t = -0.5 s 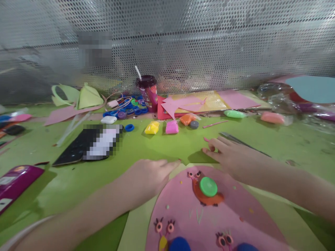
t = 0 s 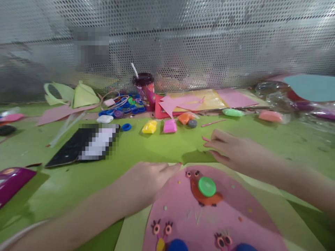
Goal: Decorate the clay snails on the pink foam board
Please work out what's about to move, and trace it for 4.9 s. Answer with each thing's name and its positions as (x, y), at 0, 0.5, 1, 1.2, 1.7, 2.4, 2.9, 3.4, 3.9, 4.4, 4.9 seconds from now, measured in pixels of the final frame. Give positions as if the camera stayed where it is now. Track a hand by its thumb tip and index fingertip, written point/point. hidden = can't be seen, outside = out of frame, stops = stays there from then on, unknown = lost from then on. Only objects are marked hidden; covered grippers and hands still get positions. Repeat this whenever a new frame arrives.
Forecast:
left hand: (169, 179)/(181, 170) (169, 179)/(182, 170) (169, 179)/(182, 169) (170, 179)/(182, 170) (168, 179)/(183, 169) (93, 123)/(89, 132) (103, 132)/(88, 147) (141, 143)/(133, 151) (156, 180)/(157, 191) (157, 182)/(158, 192) (159, 182)/(160, 193)
right hand: (214, 153)/(214, 156) (219, 141)/(216, 141) (220, 155)/(206, 153) (222, 157)/(210, 157) (221, 163)/(214, 163) (219, 164)/(209, 162) (218, 163)/(208, 160) (214, 164)/(207, 161) (213, 155)/(204, 152) (210, 160)/(205, 156) (211, 162)/(211, 161)

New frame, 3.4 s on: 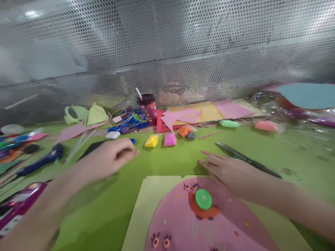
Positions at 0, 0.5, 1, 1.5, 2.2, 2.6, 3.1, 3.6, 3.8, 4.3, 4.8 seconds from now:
left hand: (142, 157)/(136, 164) (156, 192)/(157, 203) (157, 194)/(159, 204) (159, 195)/(160, 205) (163, 190)/(158, 202) (170, 188)/(172, 192) (173, 191)/(187, 183) (174, 192)/(186, 184) (173, 193)/(186, 185) (171, 196)/(185, 187) (170, 190)/(185, 184)
right hand: (212, 175)/(206, 172) (210, 167)/(202, 164) (208, 171)/(204, 167) (210, 173)/(210, 172) (213, 173)/(216, 175) (211, 171)/(210, 172) (214, 171)/(207, 170) (213, 171)/(206, 171) (210, 172)/(203, 171) (217, 156)/(210, 153) (213, 153)/(204, 153)

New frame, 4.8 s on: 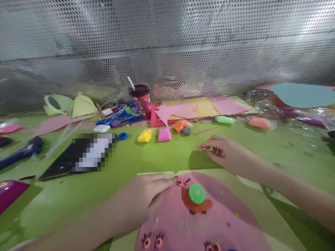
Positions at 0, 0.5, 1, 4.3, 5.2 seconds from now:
left hand: (164, 187)/(179, 180) (167, 192)/(181, 182) (167, 193)/(178, 186) (166, 193)/(180, 182) (163, 189)/(178, 185)
right hand: (208, 148)/(199, 148) (200, 166)/(190, 169) (186, 178)/(178, 186) (199, 156)/(192, 160) (202, 161)/(189, 170)

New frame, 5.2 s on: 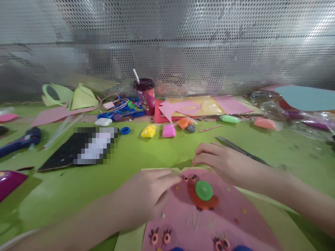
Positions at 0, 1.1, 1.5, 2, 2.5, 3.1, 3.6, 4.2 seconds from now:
thin pink sculpting tool: hidden hidden hidden hidden hidden hidden (197, 146) (200, 155)
left hand: (169, 185)/(184, 182) (169, 185)/(185, 178) (171, 184)/(186, 178) (171, 184)/(185, 176) (173, 186)/(186, 175) (171, 185)/(183, 176) (167, 183)/(183, 172) (173, 183)/(185, 175)
right hand: (209, 159)/(195, 167) (202, 164)/(200, 170) (203, 165)/(199, 171) (202, 166)/(198, 172) (206, 163)/(201, 168) (225, 147)/(210, 153) (225, 154)/(200, 152) (204, 157)/(196, 161)

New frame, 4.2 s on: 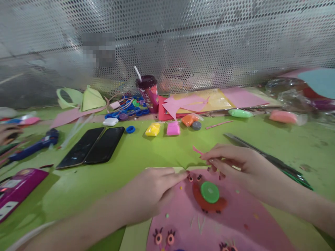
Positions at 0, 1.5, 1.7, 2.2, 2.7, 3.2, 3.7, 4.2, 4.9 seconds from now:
thin pink sculpting tool: (205, 155) (214, 164) stops
right hand: (210, 158)/(201, 161) (208, 167)/(201, 176) (209, 168)/(203, 178) (210, 170)/(203, 178) (210, 170)/(202, 178) (210, 172)/(202, 179) (210, 170)/(201, 178) (209, 169)/(201, 177) (208, 171)/(202, 180)

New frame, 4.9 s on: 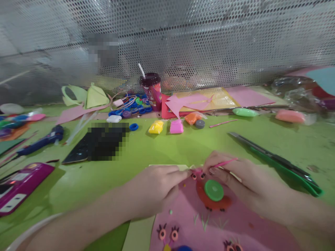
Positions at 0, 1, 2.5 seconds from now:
thin pink sculpting tool: (219, 165) (226, 160) (232, 144)
left hand: (179, 183)/(194, 174) (177, 186)/(195, 175) (178, 164)/(177, 167)
right hand: (213, 169)/(206, 178) (219, 164)/(211, 176) (226, 151)/(214, 150)

